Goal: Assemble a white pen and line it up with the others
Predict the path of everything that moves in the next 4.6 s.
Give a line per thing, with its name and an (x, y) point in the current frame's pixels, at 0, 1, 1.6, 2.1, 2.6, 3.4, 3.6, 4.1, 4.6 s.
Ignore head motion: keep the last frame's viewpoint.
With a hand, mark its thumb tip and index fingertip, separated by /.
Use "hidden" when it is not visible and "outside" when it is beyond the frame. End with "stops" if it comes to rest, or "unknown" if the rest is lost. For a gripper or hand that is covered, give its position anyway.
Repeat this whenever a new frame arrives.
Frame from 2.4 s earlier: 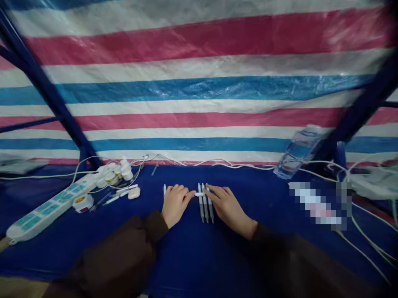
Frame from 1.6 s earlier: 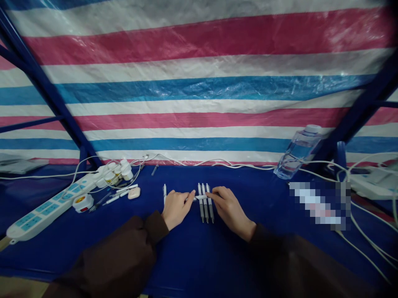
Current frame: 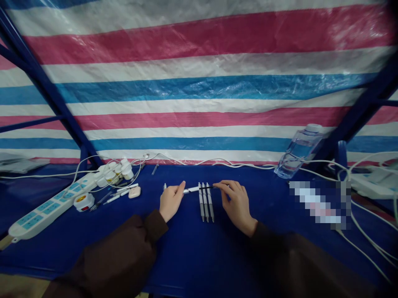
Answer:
white pen with grey grip: (192, 190) (182, 180) (186, 180) (186, 179) (194, 184) (198, 188) (199, 188) (199, 189) (198, 186)
grey pen grip with refill: (210, 187) (222, 177) (220, 179) (217, 179) (216, 184) (216, 191) hidden hidden hidden
left hand: (185, 183)/(179, 200) (182, 177)/(187, 184) (187, 181)/(193, 181) (188, 182)/(192, 179) (194, 189)/(193, 186) (191, 186)/(192, 187) (192, 187)/(194, 187) (193, 188)/(194, 187) (189, 184)/(190, 185)
right hand: (225, 189)/(214, 185) (220, 185)/(221, 175) (218, 186)/(219, 173) (216, 188)/(219, 182) (218, 188)/(218, 185) (215, 192)/(213, 189) (214, 193)/(212, 190) (215, 190)/(212, 196) (220, 187)/(220, 193)

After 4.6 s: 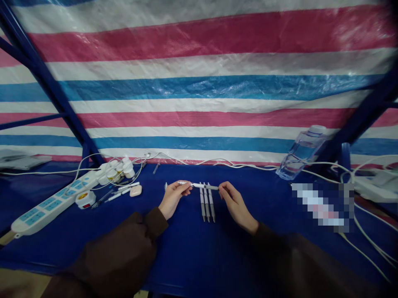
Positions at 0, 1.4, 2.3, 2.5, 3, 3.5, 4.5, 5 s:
white pen with grey grip: (199, 185) (199, 186) (188, 192) (188, 194) (188, 191) (189, 194) (191, 188) (195, 184)
left hand: (190, 184)/(191, 184) (191, 184)/(192, 184) (185, 178)/(180, 171) (186, 179)/(182, 173) (186, 179)/(182, 169) (187, 179)/(183, 173) (185, 178)/(178, 172) (189, 186)/(180, 167)
right hand: (221, 187)/(220, 193) (220, 186)/(222, 202) (220, 185)/(220, 201) (220, 185)/(220, 202) (220, 186)/(220, 202) (219, 186)/(220, 202) (205, 204)/(203, 209) (209, 203)/(206, 195)

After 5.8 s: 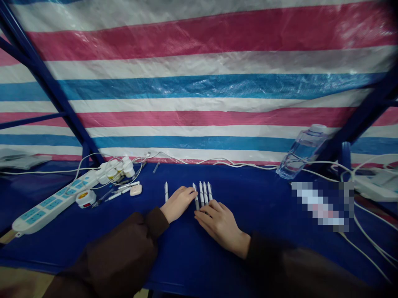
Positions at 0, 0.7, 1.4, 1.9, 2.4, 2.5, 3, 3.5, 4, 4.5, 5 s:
white pen with grey grip: (167, 192) (167, 192) (167, 192) (177, 184) (188, 177) (199, 182) (203, 190) stops
left hand: (193, 197)/(199, 195) (195, 198)/(200, 196) (185, 187)/(188, 178) (166, 188)/(168, 176) (183, 189)/(189, 185) (188, 195)/(193, 194) (193, 193)/(197, 188) stops
right hand: (199, 217)/(195, 214) (199, 221)/(195, 219) (200, 215)/(194, 211) (206, 203)/(201, 204) (215, 196)/(209, 183) (219, 193)/(217, 177) (217, 191)/(210, 191) stops

